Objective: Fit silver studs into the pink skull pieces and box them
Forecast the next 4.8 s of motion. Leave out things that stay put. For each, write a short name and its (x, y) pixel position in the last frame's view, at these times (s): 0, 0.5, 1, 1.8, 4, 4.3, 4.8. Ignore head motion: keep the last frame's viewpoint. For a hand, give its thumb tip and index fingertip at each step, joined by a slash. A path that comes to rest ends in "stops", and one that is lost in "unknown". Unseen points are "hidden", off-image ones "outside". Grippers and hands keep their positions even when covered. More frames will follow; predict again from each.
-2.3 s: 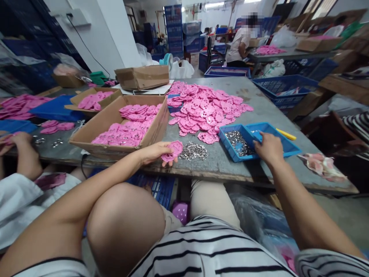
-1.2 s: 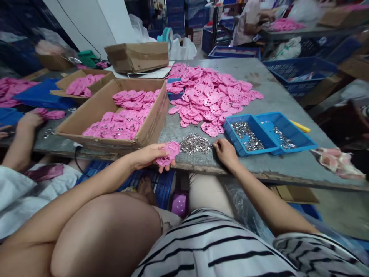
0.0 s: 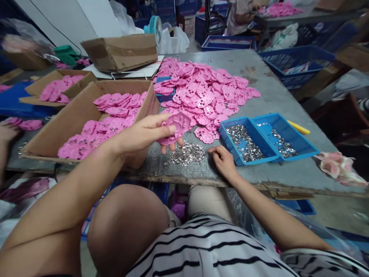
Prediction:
pink skull piece: (175, 128) (195, 136) (194, 130) (191, 126) (186, 118) (189, 118) (189, 121)
left hand: (180, 131)/(182, 130) (202, 132)/(202, 131) (199, 140)/(195, 133) (195, 135)/(191, 129) (198, 126)/(191, 110) (198, 125)/(194, 107) (194, 127)/(190, 107)
right hand: (214, 153)/(207, 153) (208, 148)/(210, 150) (205, 139)/(208, 142) (193, 132)/(199, 135) (192, 118)/(196, 124) (195, 118)/(199, 123) (206, 138)/(208, 141)

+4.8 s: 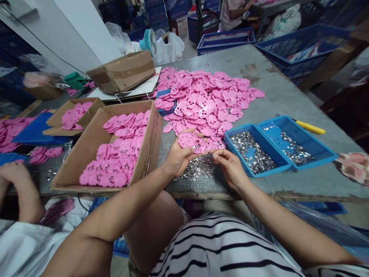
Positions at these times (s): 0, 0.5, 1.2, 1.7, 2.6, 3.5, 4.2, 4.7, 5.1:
pink skull piece: (192, 142) (191, 146) (196, 153) (201, 158) (197, 151) (193, 145) (194, 145) (193, 147) (193, 149)
left hand: (198, 150)/(192, 127) (195, 153)/(193, 135) (199, 158)/(199, 146) (207, 162)/(206, 150) (194, 147)/(202, 137) (195, 148)/(193, 146) (195, 147)/(196, 139) (202, 155)/(199, 138) (200, 157)/(199, 145)
right hand: (212, 155)/(214, 157) (222, 171)/(220, 169) (217, 167)/(217, 169) (215, 163)/(213, 164) (206, 151)/(210, 152) (199, 147)/(204, 151) (199, 147)/(206, 148) (242, 144)/(243, 142) (244, 150)/(243, 151)

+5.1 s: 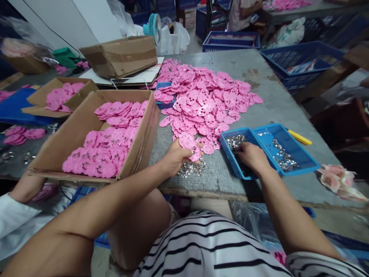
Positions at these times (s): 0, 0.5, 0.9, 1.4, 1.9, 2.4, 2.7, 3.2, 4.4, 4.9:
silver stud: hidden hidden (216, 149) (200, 150) (196, 154) (198, 153) (197, 154) (197, 155) hidden hidden
left hand: (196, 155)/(195, 142) (194, 153)/(196, 143) (199, 155)/(198, 146) (205, 153)/(198, 147) (203, 149)/(195, 145) (190, 136)/(202, 143) (192, 136)/(201, 144) (191, 137)/(202, 144) (200, 158)/(200, 147) (199, 158)/(200, 148)
right hand: (238, 152)/(236, 153) (240, 150)/(238, 151) (217, 146)/(221, 150) (200, 149)/(197, 152) (198, 152)/(198, 157) (197, 152)/(201, 154) (196, 153)/(200, 157) (195, 153)/(201, 158) (256, 138)/(254, 142) unknown

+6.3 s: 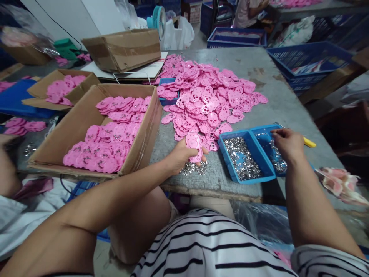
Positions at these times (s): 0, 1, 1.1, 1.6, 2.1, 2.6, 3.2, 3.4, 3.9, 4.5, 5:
pink skull piece: (194, 147) (192, 145) (192, 145) (189, 143) (188, 141) (185, 140) (190, 142) (194, 142) (198, 145) (198, 147) (198, 149)
silver stud: (271, 132) (205, 150) (204, 148) (200, 146) (198, 144) (195, 144) (198, 144) (201, 140) hidden hidden hidden
left hand: (201, 154)/(202, 146) (212, 152)/(201, 144) (213, 151)/(199, 143) (210, 147)/(195, 140) (204, 145)/(191, 138) (200, 146)/(190, 139) (200, 147)/(193, 138) (198, 147)/(199, 137) (201, 146)/(206, 139) (200, 147)/(204, 142) (200, 148)/(204, 143)
right hand: (273, 134)/(268, 134) (206, 149)/(202, 151) (205, 148)/(201, 150) (203, 145)/(199, 149) (200, 143)/(199, 151) (197, 145)/(196, 152) (196, 142)/(200, 146) (201, 142)/(204, 146) (203, 145)/(204, 150) (200, 147)/(202, 151) (199, 146)/(202, 152)

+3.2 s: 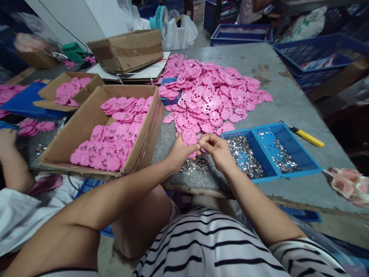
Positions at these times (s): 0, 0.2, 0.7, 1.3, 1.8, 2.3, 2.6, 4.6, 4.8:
pink skull piece: (190, 142) (194, 142) (199, 144) (198, 147) (198, 148) (199, 148) (198, 146) hidden (98, 129)
left hand: (200, 147)/(194, 137) (198, 146)/(199, 136) (201, 145)/(206, 138) (201, 146)/(205, 141) (201, 147)/(204, 143) (201, 150)/(205, 142) (205, 153)/(205, 141) unknown
right hand: (197, 141)/(201, 146) (201, 141)/(205, 145) (203, 144)/(205, 149) (200, 146)/(203, 150) (199, 146)/(203, 151) (198, 147)/(205, 152) (201, 147)/(201, 152) unknown

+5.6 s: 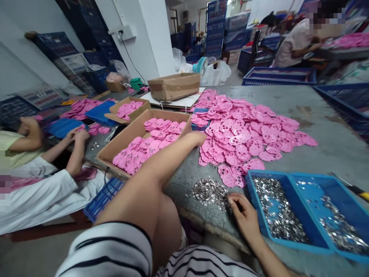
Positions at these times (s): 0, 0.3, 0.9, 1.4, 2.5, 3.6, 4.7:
pink skull piece: hidden hidden (210, 157) (234, 179) (213, 168) (225, 176) (226, 172)
right hand: (228, 198)/(227, 202) (229, 197)/(227, 203) (252, 190)/(250, 187) (231, 190)/(230, 193) (233, 197)/(235, 201) (228, 185)/(232, 190) (230, 174)/(233, 183)

